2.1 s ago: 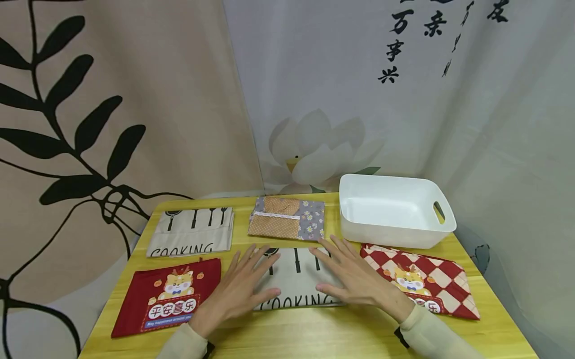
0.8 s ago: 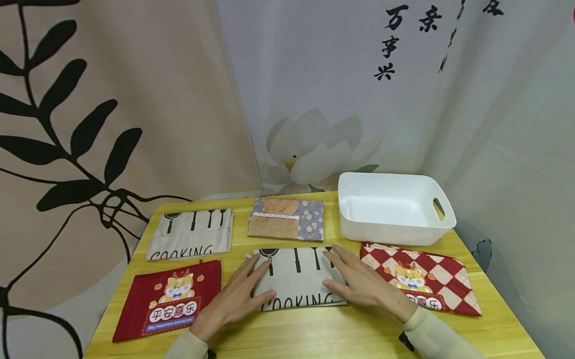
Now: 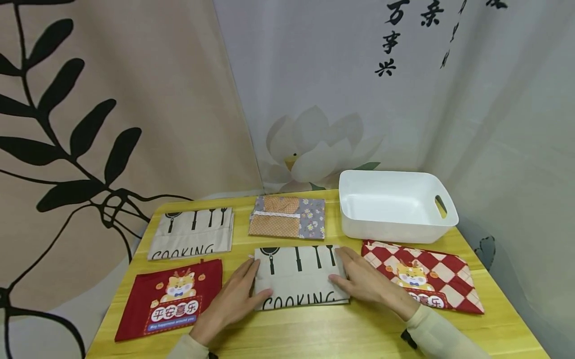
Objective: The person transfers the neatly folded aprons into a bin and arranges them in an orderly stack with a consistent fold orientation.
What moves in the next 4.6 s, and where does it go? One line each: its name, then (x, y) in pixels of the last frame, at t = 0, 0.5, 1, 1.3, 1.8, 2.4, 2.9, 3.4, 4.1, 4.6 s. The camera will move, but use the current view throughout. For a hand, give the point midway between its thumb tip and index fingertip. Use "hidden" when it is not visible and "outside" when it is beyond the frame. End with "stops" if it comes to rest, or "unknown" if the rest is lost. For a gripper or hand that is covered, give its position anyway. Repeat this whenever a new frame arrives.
folded white COOKING apron: (300, 276) (300, 276) (301, 276) (301, 277) (303, 279) (302, 279) (303, 276) (302, 272) (302, 260) (305, 251)
left hand: (260, 274) (258, 273) (259, 273) (258, 273) (258, 271) (257, 271) (256, 269) (255, 266) (253, 256) (256, 246)
right hand: (328, 261) (330, 262) (329, 264) (330, 261) (329, 263) (329, 262) (331, 257) (331, 252) (334, 241) (340, 233)

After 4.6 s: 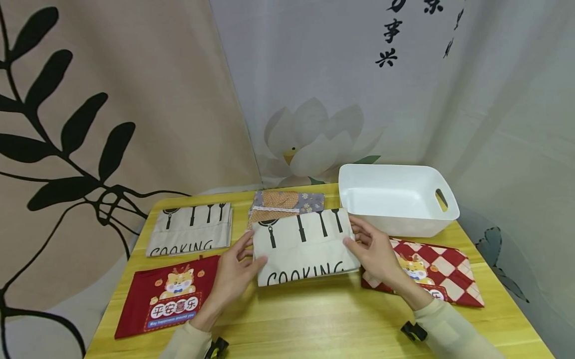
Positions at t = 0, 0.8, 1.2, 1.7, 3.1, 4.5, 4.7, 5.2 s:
folded white COOKING apron: (305, 246) (319, 232) (327, 227) (337, 219) (369, 200) (393, 187) stops
left hand: (255, 242) (269, 226) (277, 219) (288, 210) (320, 189) (347, 176) stops
right hand: (340, 228) (356, 218) (365, 214) (376, 208) (409, 191) (429, 179) stops

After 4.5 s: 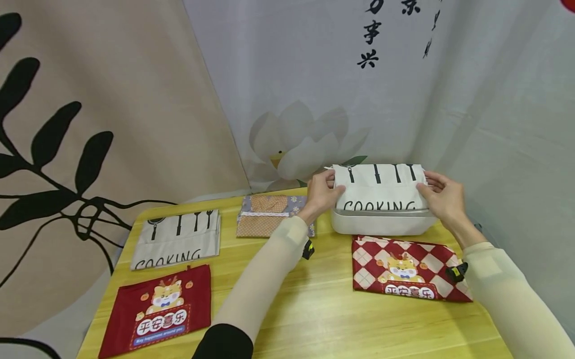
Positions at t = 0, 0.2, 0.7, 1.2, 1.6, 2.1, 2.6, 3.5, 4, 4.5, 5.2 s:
folded white COOKING apron: (379, 188) (379, 189) (380, 191) (376, 206) stops
left hand: (334, 178) (335, 178) (336, 180) (340, 180) (338, 178) (335, 178) (326, 180) (304, 193) (288, 199) (273, 203) (242, 212)
right hand: (414, 177) (414, 178) (414, 180) (413, 182) (412, 181) (403, 183) (392, 186) (366, 192) (350, 193) (333, 195) (304, 203)

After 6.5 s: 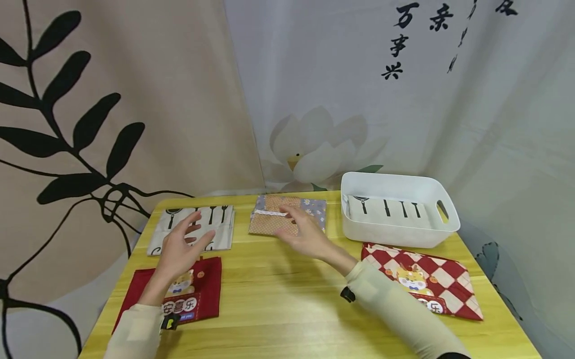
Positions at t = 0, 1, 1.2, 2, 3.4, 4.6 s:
left hand: (202, 221) (172, 223) (169, 223) (161, 221) (155, 225) (159, 234)
right hand: (272, 218) (248, 216) (246, 217) (231, 220) (220, 220) (224, 228)

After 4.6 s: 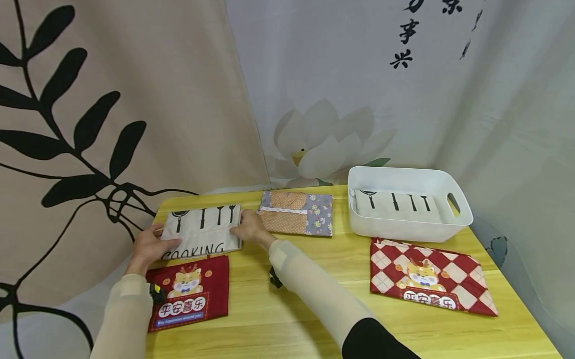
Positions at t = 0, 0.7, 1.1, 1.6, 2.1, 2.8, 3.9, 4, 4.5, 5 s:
folded white COOKING apron: (200, 232) (201, 232) (201, 233) (206, 231) (214, 224) (232, 216) (260, 207) (263, 205) (282, 203) (300, 200)
left hand: (166, 233) (167, 232) (166, 229) (168, 224) (176, 217) (191, 206) (218, 196) (220, 196) (238, 193) (257, 189)
right hand: (230, 226) (230, 225) (231, 220) (234, 215) (242, 206) (261, 196) (292, 187) (295, 187) (315, 186) (334, 185)

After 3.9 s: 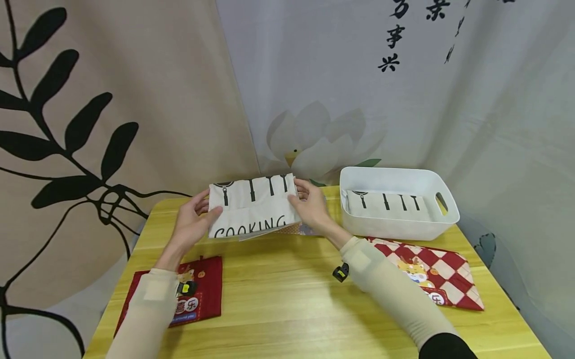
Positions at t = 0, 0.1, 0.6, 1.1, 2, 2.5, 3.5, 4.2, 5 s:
folded white COOKING apron: (253, 206) (256, 205) (275, 202) (292, 199) (325, 198) (337, 196) (364, 192) (380, 189) (388, 186)
left hand: (211, 197) (214, 196) (232, 193) (250, 189) (282, 185) (295, 182) (321, 177) (337, 172) (346, 170)
right hand: (285, 187) (288, 187) (307, 186) (326, 185) (359, 186) (372, 185) (400, 182) (415, 180) (423, 178)

